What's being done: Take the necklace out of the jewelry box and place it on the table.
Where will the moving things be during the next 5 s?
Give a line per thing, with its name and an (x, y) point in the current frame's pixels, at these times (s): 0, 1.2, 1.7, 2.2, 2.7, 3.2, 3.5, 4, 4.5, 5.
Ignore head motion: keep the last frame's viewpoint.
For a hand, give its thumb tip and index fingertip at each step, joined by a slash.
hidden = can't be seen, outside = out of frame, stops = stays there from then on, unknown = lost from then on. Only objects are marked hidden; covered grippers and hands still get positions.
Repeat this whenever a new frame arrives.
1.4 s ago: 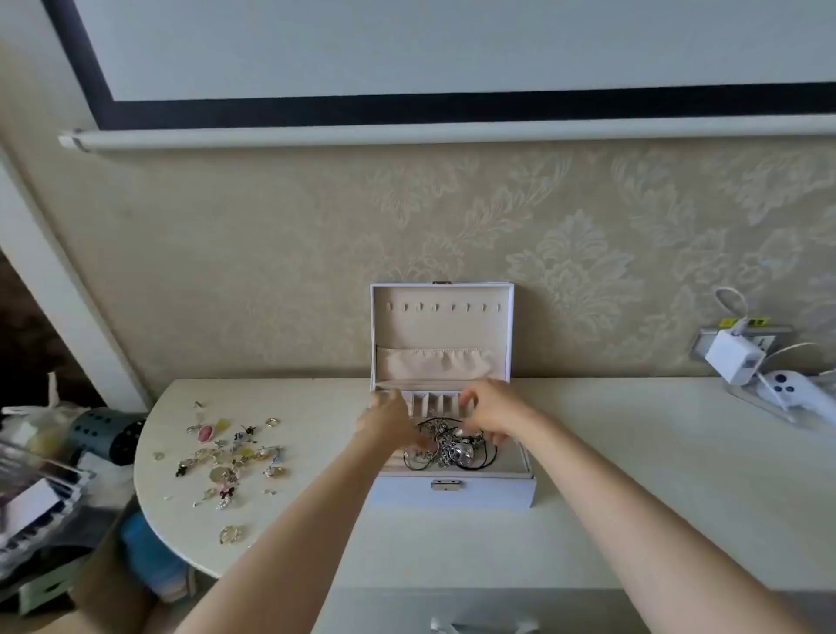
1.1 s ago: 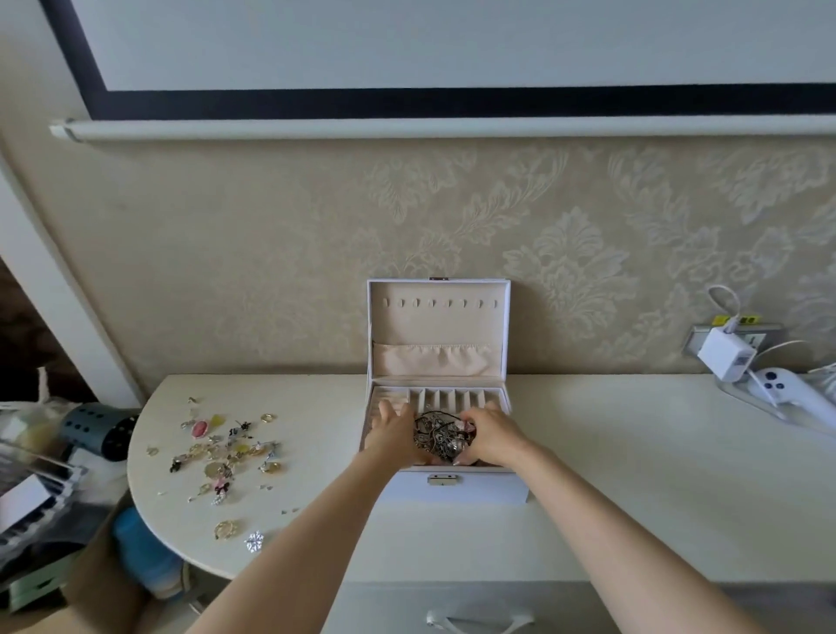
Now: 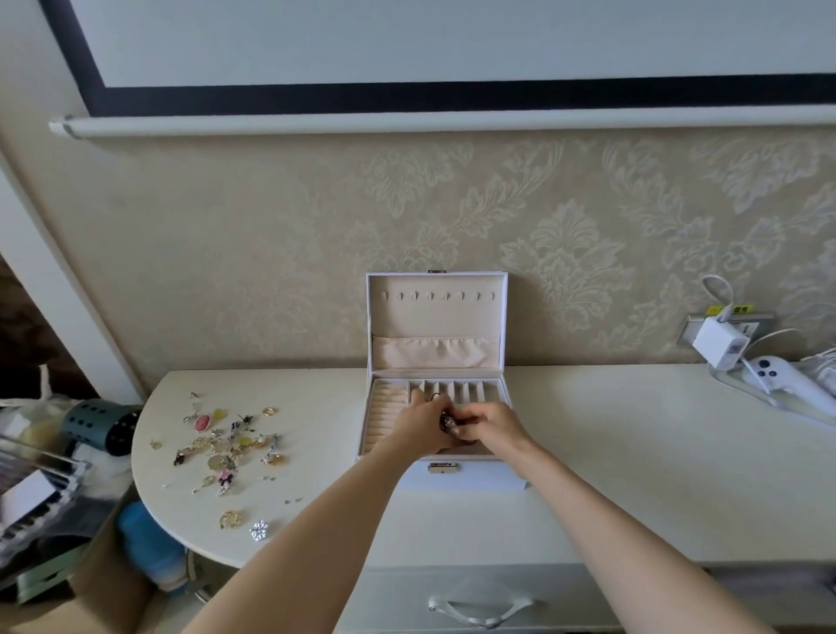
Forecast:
white jewelry box: (438, 383) (502, 377) (514, 375) (577, 368) stops
tangled bunch of necklaces: (447, 421) (376, 424) (388, 436) (418, 447) (414, 450) (411, 453) (397, 457) (401, 463) (414, 457) (416, 459)
left hand: (461, 440)/(447, 412) (372, 419)/(372, 412) (386, 431)/(384, 423) (411, 459)/(418, 446) (399, 468)/(401, 439) (389, 463)/(398, 458) (380, 463)/(384, 446) (387, 458)/(379, 453) (402, 467)/(392, 439) (394, 478)/(402, 477)
right hand: (451, 435)/(444, 417) (477, 450)/(506, 444) (432, 428)/(436, 435) (501, 427)/(501, 418) (449, 453)/(413, 438) (451, 450)/(431, 456) (421, 462)/(396, 448) (439, 461)/(424, 468) (446, 456)/(425, 447) (438, 466)/(437, 434)

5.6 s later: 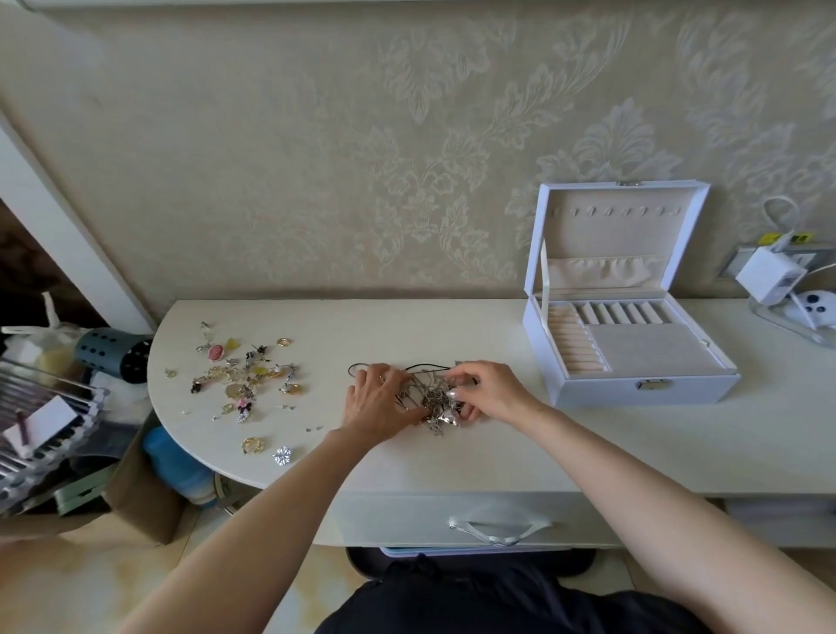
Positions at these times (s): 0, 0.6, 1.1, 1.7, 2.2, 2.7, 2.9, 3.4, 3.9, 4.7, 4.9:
tangled bunch of necklaces: (431, 396) (418, 388) (425, 385) (430, 389) (427, 393) (442, 388) (442, 388) (455, 391) (449, 399) (426, 413) (426, 414)
left hand: (427, 409)/(407, 371) (377, 398)/(382, 385) (407, 396)/(402, 389) (399, 374)/(394, 380) (397, 376)/(393, 372) (356, 361)/(359, 355) (355, 354)/(356, 348) (446, 411)/(429, 402) (422, 400)/(416, 404) (368, 385)/(361, 371) (376, 379)/(367, 368)
right hand: (455, 395)/(443, 378) (440, 392)/(437, 373) (435, 410)/(442, 396) (441, 376)/(431, 368) (427, 373)/(424, 365) (486, 364)/(476, 359) (490, 368)/(476, 367) (475, 373)/(475, 353) (469, 410)/(468, 405) (380, 380)/(377, 367) (382, 380)/(381, 369)

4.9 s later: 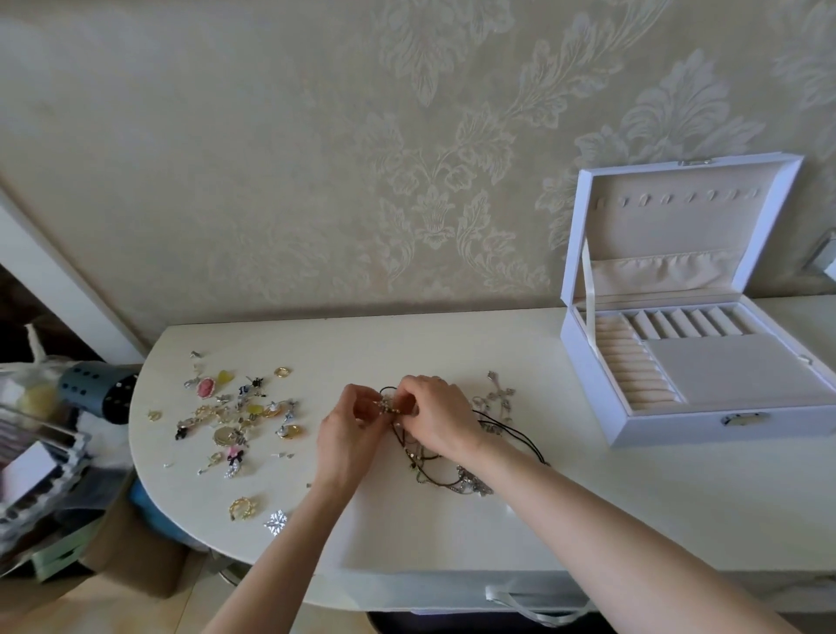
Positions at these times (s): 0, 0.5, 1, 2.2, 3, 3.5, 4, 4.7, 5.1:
tangled bunch of necklaces: (451, 457) (456, 457) (462, 460) (475, 456) (475, 461) (476, 453) (476, 461) stops
left hand: (388, 416)/(377, 403) (365, 394)/(360, 388) (384, 410)/(389, 390) (416, 441)/(402, 443) (444, 478)/(437, 478) (425, 394)/(423, 401) (390, 449)/(400, 441) (426, 439)/(423, 426) (396, 440)/(398, 433)
right hand: (396, 417)/(394, 403) (406, 411)/(406, 391) (418, 404)/(407, 388) (466, 408)/(463, 406) (453, 405)/(443, 411) (438, 384)/(425, 399) (443, 445)/(435, 436) (429, 441)/(441, 422) (443, 434)/(448, 431)

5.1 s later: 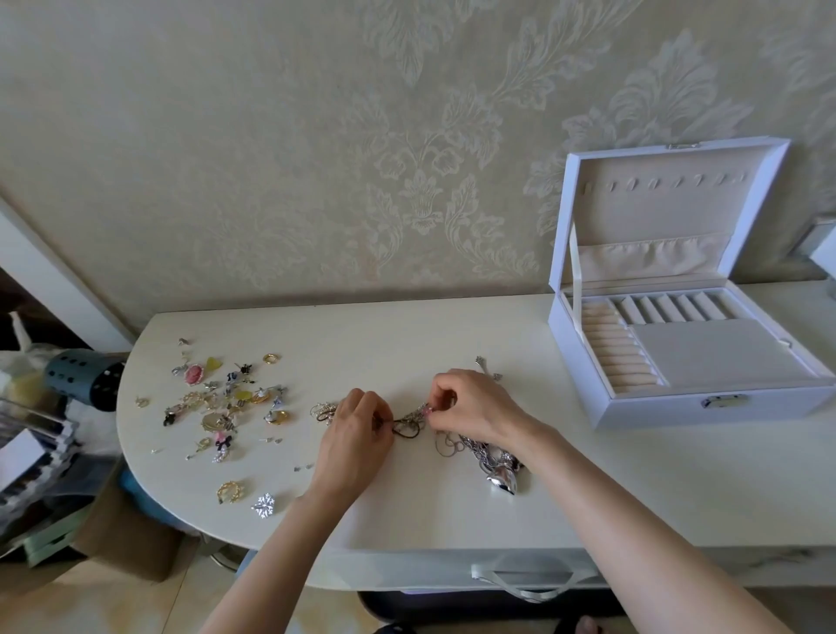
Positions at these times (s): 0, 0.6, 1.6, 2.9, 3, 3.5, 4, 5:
silver necklace with pink pendant: (421, 413) (421, 366) (447, 327) (447, 296) (444, 303) (427, 303) (405, 304) (404, 304)
left hand: (383, 425)/(385, 418) (429, 389)/(433, 396) (404, 310)/(418, 324) (416, 297)/(419, 303) (410, 302)/(411, 306) (384, 308)/(386, 307) (333, 311)/(346, 307) (437, 406)/(426, 401)
right hand: (430, 418)/(435, 415) (423, 362)/(431, 361) (480, 324)/(488, 324) (478, 303)/(477, 294) (483, 307)/(479, 301) (465, 307)/(457, 294) (457, 314)/(448, 308) (472, 393)/(468, 392)

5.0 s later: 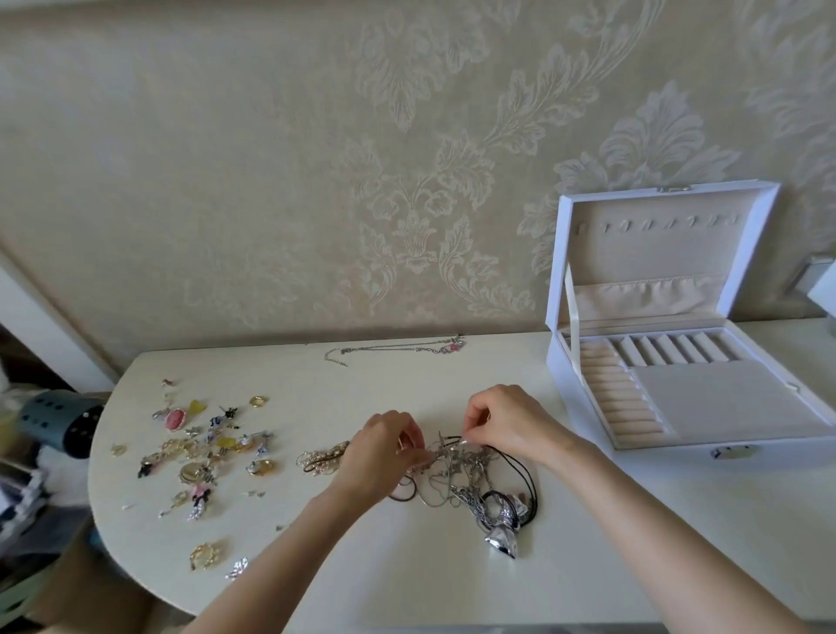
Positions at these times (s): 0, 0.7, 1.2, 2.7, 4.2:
plain silver chain: hidden hidden (433, 470) (438, 383) (402, 371)
left hand: (432, 455)/(420, 450) (425, 469)/(418, 462) (439, 499)/(416, 456) (422, 433)/(421, 437) (338, 371)/(337, 366)
right hand: (468, 440)/(464, 439) (436, 455)/(440, 443) (436, 438)/(431, 437) (446, 343)/(446, 328) (471, 366)/(460, 368)

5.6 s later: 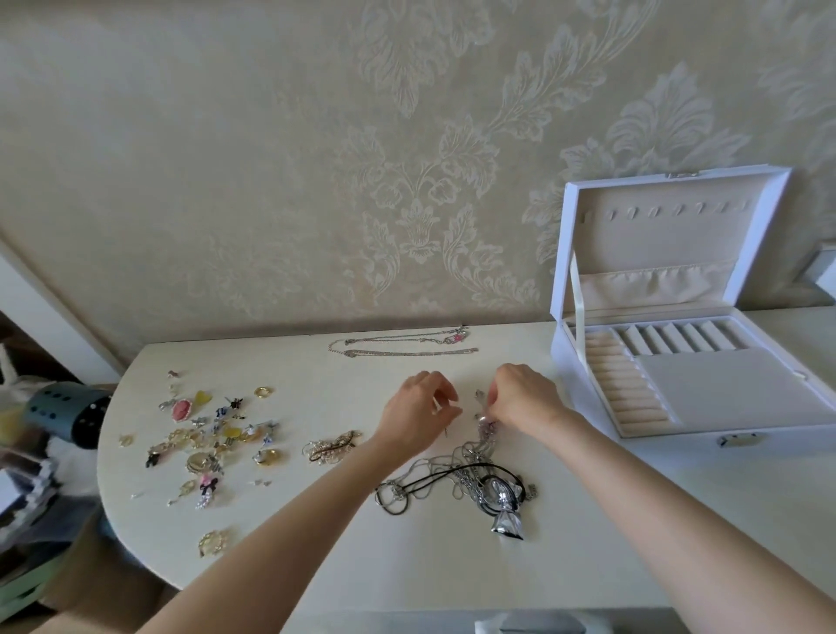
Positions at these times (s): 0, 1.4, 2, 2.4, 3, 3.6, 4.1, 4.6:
tangled bunch of necklaces: (464, 484) (464, 484) (464, 484) (464, 484) (464, 484) (464, 484) (464, 484) (485, 485)
silver cross necklace: (486, 421) (488, 349) (486, 373) (449, 377) (419, 362) stops
left hand: (457, 403)/(452, 396) (482, 416)/(500, 427) (472, 388)/(491, 399) (380, 348)/(393, 361) (329, 363)/(331, 363) (317, 358)/(313, 363) (382, 382)/(380, 381) (481, 483)/(462, 460)
right hand: (493, 409)/(493, 401) (496, 315)/(507, 317) (503, 343)/(510, 350) (510, 345)/(522, 353) (487, 362)/(496, 364) (490, 356)/(503, 365) (481, 421)/(469, 416) (491, 444)/(490, 438)

